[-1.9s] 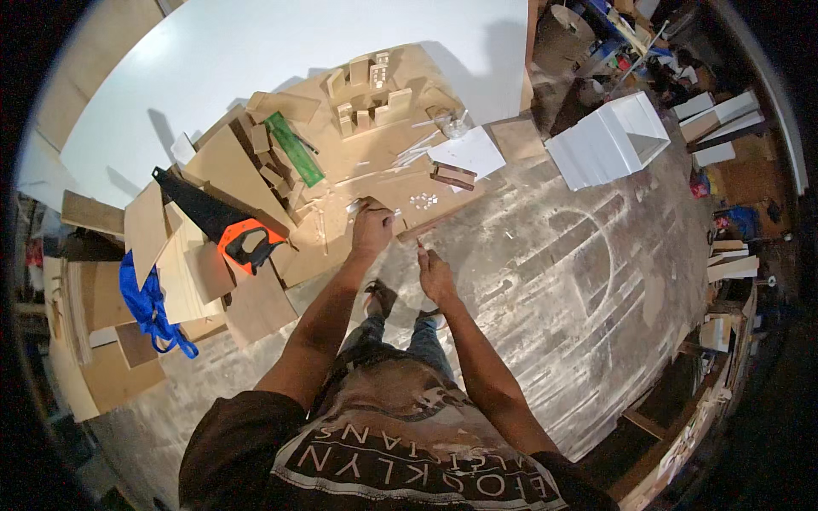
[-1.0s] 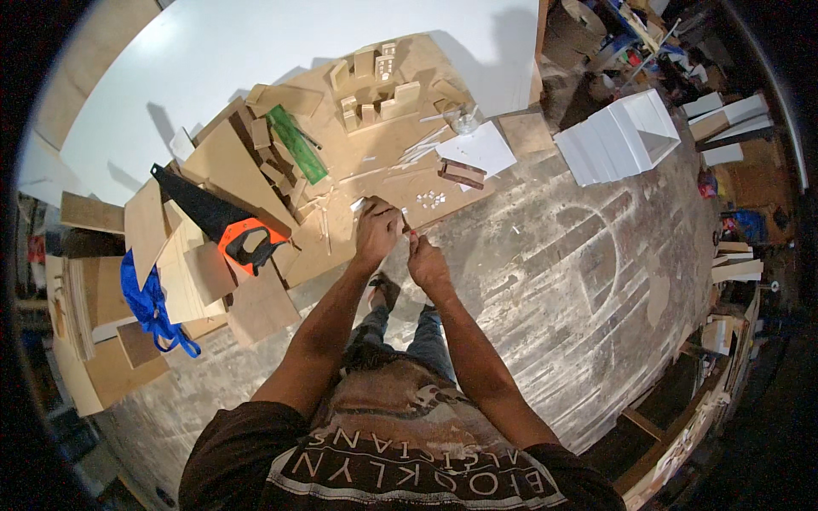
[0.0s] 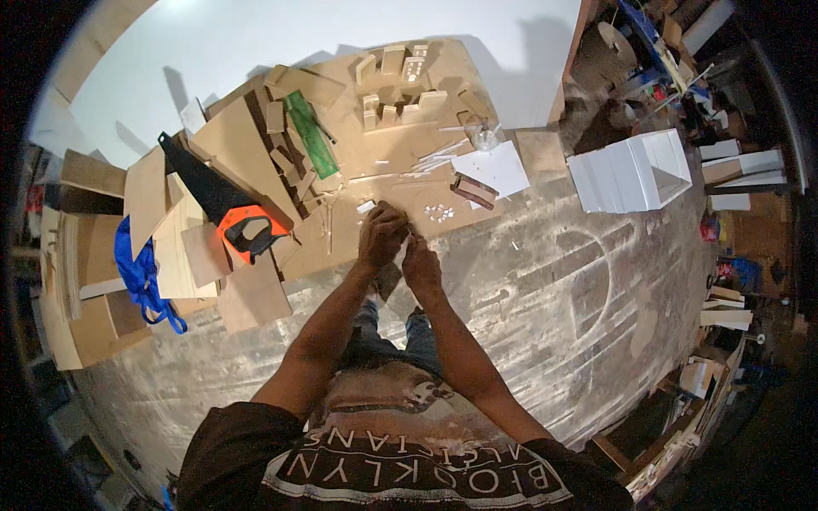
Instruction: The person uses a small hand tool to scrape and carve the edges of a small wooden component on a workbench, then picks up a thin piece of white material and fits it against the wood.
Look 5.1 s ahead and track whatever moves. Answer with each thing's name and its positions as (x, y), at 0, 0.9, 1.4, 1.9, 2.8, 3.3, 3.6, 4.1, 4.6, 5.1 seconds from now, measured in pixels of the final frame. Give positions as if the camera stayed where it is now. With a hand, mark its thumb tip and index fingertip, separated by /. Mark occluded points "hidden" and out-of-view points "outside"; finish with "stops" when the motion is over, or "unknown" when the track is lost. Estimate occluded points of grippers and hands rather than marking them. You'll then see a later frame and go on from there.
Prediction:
red utility knife: (413, 235) (424, 219) (429, 200) (454, 220) (456, 261) (457, 261) (459, 269) (486, 291) (493, 297) (473, 291)
thin white strip: hidden (391, 224) (395, 223) (399, 220) (419, 249) (422, 256) (429, 266) (460, 278) (465, 289) (443, 285)
left hand: (403, 230)/(406, 225) (394, 223)/(397, 216) (393, 226)/(395, 220) (396, 220)/(397, 213) (416, 248)/(415, 245) (417, 258)/(414, 253) (427, 257)/(426, 251) (430, 219)/(430, 212) (437, 224)/(433, 221) (405, 225)/(402, 218)
right hand: (406, 241)/(414, 245) (413, 221)/(422, 221) (419, 198)/(429, 203) (435, 222)/(439, 228) (432, 254)/(431, 263) (430, 261)/(430, 268) (437, 267)/(435, 272) (467, 287)/(465, 289) (471, 299)/(471, 299) (453, 292)/(451, 296)

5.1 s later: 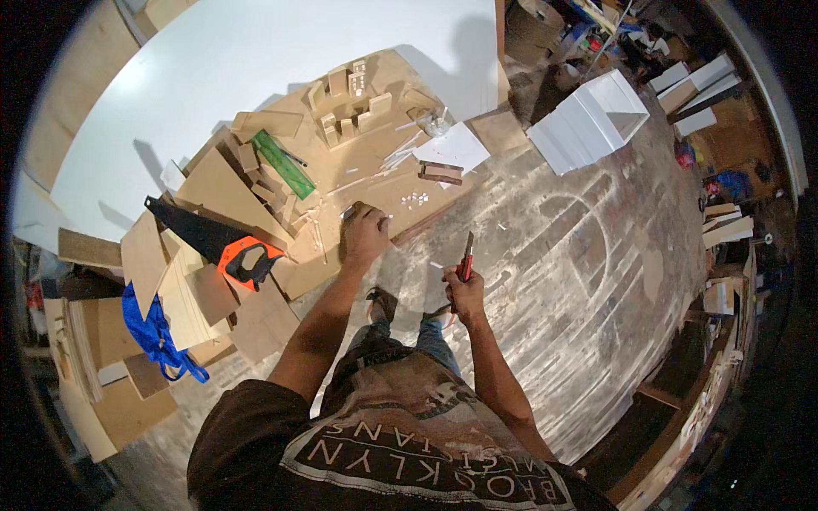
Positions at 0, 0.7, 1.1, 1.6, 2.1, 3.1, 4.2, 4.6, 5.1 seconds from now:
red utility knife: (467, 263) (450, 257) (460, 272) (470, 282) (484, 285) (469, 277) (444, 240) (468, 271) (463, 271)
thin white strip: (437, 266) (433, 271) (431, 273) (442, 282) (456, 284) (441, 279) (388, 216) stops
left hand: (386, 221)/(382, 216) (390, 217)/(389, 214) (395, 206)/(394, 204) (413, 203)/(413, 198) (422, 203)/(420, 200) (389, 216)/(388, 211) (383, 223)/(386, 218) stops
right hand: (448, 269)/(448, 274) (430, 266)/(431, 270) (441, 280)/(440, 281) (453, 288)/(452, 293) (466, 291)/(465, 293) (450, 285)/(451, 289) (424, 251)/(428, 259) (450, 277)/(451, 285) (445, 279)/(446, 286)

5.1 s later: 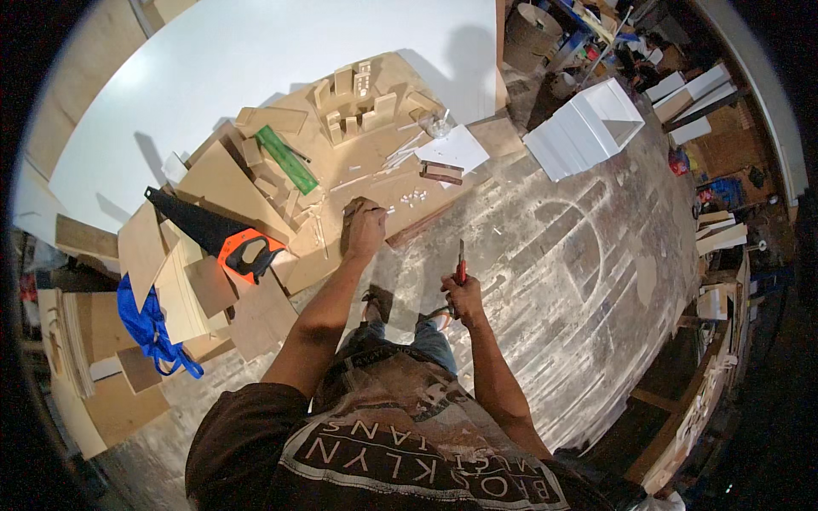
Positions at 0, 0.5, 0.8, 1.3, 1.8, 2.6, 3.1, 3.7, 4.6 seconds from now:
red utility knife: (461, 270) (432, 256) (404, 235) (403, 234) (398, 233) (402, 233) (396, 233) (404, 240) (424, 213)
right hand: (444, 277)/(445, 284) (431, 257)/(427, 266) (404, 233)/(404, 237) (403, 230)/(403, 236) (397, 232)/(402, 236) (395, 235)/(403, 245) (394, 236)/(398, 238) (400, 244)/(412, 247) (423, 217)/(432, 222)

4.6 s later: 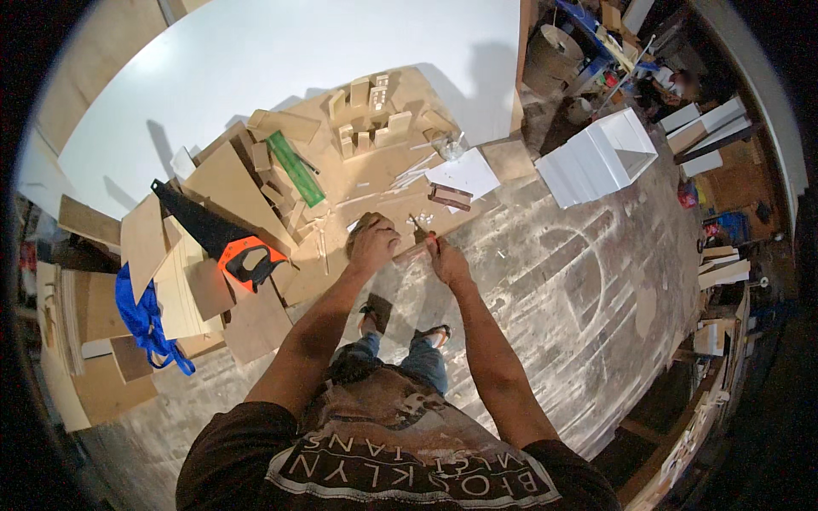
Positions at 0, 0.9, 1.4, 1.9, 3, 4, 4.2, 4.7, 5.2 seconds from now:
red utility knife: (429, 236) (439, 233) (446, 267) (445, 282) (437, 286) (406, 257) (407, 256) (413, 259) (405, 254)
right hand: (428, 241)/(436, 245) (435, 237)/(440, 241) (445, 269)/(451, 278) (445, 286)/(448, 292) (437, 288)/(442, 298) (405, 256)/(408, 262) (406, 254)/(409, 260) (412, 256)/(414, 270) (405, 255)/(408, 260)

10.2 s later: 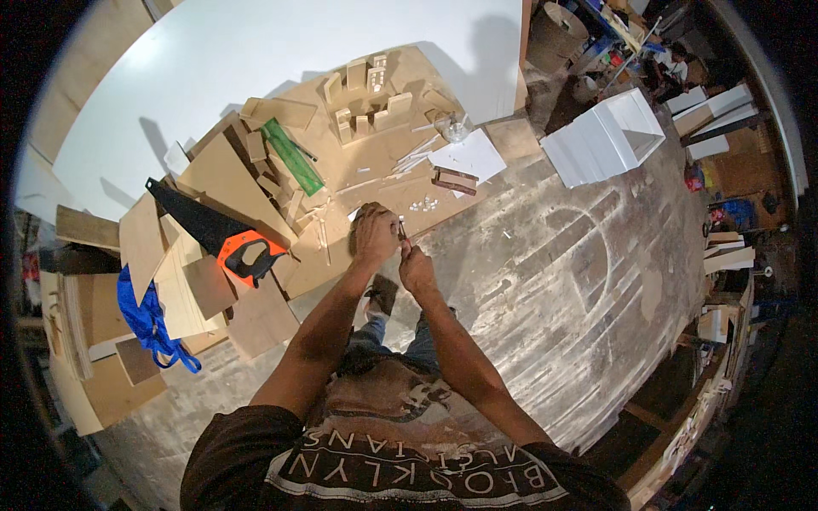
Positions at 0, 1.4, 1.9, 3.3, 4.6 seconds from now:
red utility knife: (405, 243) (406, 241) (406, 243) (409, 244) (429, 258)
right hand: (404, 241)/(408, 256) (404, 241)/(406, 242) (403, 242)/(407, 245) (407, 244)/(413, 254) (428, 257)/(428, 269)

